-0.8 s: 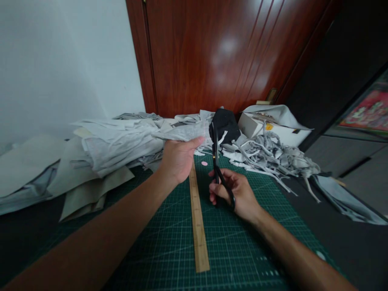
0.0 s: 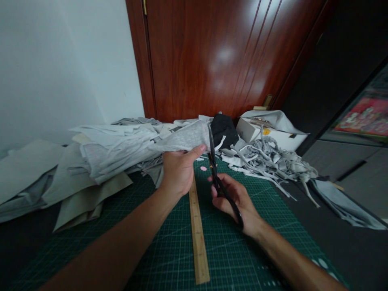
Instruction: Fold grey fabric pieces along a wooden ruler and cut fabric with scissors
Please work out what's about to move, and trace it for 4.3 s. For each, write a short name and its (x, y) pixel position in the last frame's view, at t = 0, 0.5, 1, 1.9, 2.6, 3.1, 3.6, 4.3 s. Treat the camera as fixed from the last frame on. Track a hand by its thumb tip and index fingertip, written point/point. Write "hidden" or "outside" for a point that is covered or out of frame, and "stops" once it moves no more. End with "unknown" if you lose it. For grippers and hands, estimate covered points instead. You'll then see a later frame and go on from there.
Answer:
right hand: (209, 201)/(209, 184) (209, 202)/(210, 187) (210, 202)/(211, 189) (209, 201)/(212, 192) (207, 201)/(212, 191) (206, 202)/(210, 193) stops

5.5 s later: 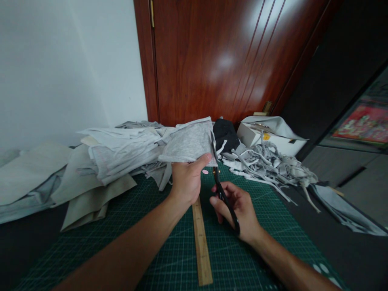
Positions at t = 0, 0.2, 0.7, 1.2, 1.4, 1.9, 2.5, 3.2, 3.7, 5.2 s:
black scissors: (216, 176) (217, 176) (217, 176) (219, 177) (220, 176) (223, 172) (215, 178) (213, 178) (212, 182) (212, 184)
grey fabric piece: (190, 144) (192, 145) (192, 146) (193, 147) (194, 147) (194, 145) (203, 154) (193, 159) (185, 165) (183, 170)
left hand: (213, 154)/(198, 138) (214, 156)/(199, 140) (214, 157)/(198, 140) (216, 160)/(207, 149) (212, 156)/(203, 143) (175, 140)/(186, 127) (197, 157)/(193, 141) (194, 143)/(192, 148) (195, 150)/(193, 149) (194, 151)/(191, 153)
right hand: (206, 203)/(213, 195) (206, 202)/(214, 195) (206, 201)/(214, 194) (207, 197)/(213, 193) (208, 195)/(215, 191) (214, 193)/(218, 189) (209, 203)/(214, 196) (208, 205)/(213, 199) (206, 211)/(212, 203) (207, 210)/(210, 203)

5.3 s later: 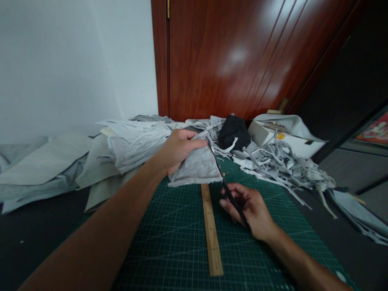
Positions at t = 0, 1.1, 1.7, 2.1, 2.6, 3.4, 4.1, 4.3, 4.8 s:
black scissors: (224, 179) (225, 184) (225, 186) (226, 187) (224, 183) (225, 183) (226, 177) (241, 160) (251, 151)
grey fabric piece: (198, 163) (202, 169) (201, 170) (202, 170) (200, 175) (203, 176) (204, 185) (205, 201) (231, 201)
left hand: (210, 146)/(206, 147) (209, 143)/(203, 150) (210, 148)/(204, 152) (210, 149)/(205, 151) (212, 154)/(208, 155) (214, 155)/(211, 157) (220, 166)/(212, 166) (229, 183)/(219, 186) (254, 195)/(247, 200)
right hand: (218, 205)/(221, 199) (218, 205)/(221, 199) (216, 206)/(221, 199) (218, 203)/(221, 199) (216, 205)/(220, 198) (216, 204)/(218, 196) (218, 202)/(224, 192) (226, 190)/(233, 173) (234, 164)/(243, 161)

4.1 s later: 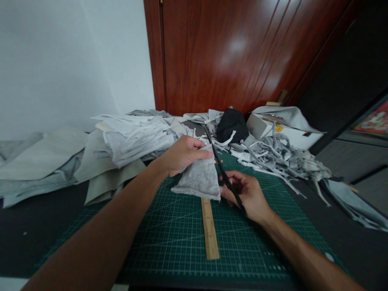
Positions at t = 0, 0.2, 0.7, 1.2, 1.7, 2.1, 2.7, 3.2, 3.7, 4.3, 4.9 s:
black scissors: (222, 169) (236, 151) (247, 143) (257, 139) (243, 146) (248, 144) (245, 143) (238, 148) (209, 164) (212, 162) (212, 162)
grey fabric piece: (199, 176) (201, 192) (227, 191) (212, 147) (212, 146) (214, 150) (218, 159) (201, 141) (169, 120) (178, 123) (180, 125)
left hand: (215, 157)/(207, 157) (225, 174)/(215, 178) (248, 184)/(241, 190) (237, 155)/(234, 156) (230, 156)/(225, 151) (234, 156)/(227, 152) (237, 168)/(233, 156) (220, 144)/(211, 141) (195, 121)/(178, 118) (207, 129)/(194, 121) (209, 130)/(194, 120)
right hand: (214, 193)/(220, 183) (221, 181)/(229, 165) (230, 155)/(239, 153) (236, 142)/(246, 146) (226, 155)/(234, 156) (232, 154)/(239, 153) (229, 157)/(238, 153) (228, 158)/(231, 162) (202, 193)/(210, 185) (205, 192)/(211, 182) (206, 190)/(210, 179)

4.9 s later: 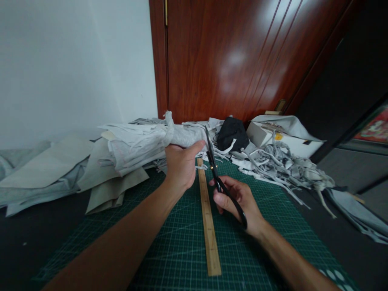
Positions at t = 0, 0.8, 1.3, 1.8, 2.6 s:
left hand: (211, 140)/(196, 131) (209, 141)/(195, 132) (210, 141)/(193, 128) (210, 140)/(195, 130) (208, 138)/(195, 140)

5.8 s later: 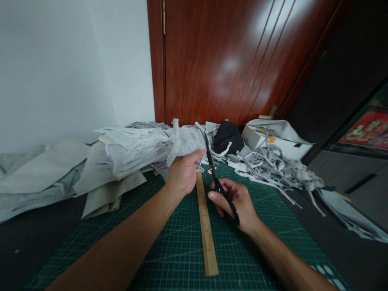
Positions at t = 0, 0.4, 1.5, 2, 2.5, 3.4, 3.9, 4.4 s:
grey fabric piece: (187, 141) (185, 140) hidden (193, 144) (193, 145) (194, 146) (188, 145) (190, 145)
right hand: (205, 196)/(212, 191) (202, 199)/(210, 191) (215, 191)/(213, 190) (212, 190)/(214, 190) (210, 193)/(214, 189) (208, 190)/(214, 187) (205, 195)/(212, 190) (208, 193)/(213, 190)

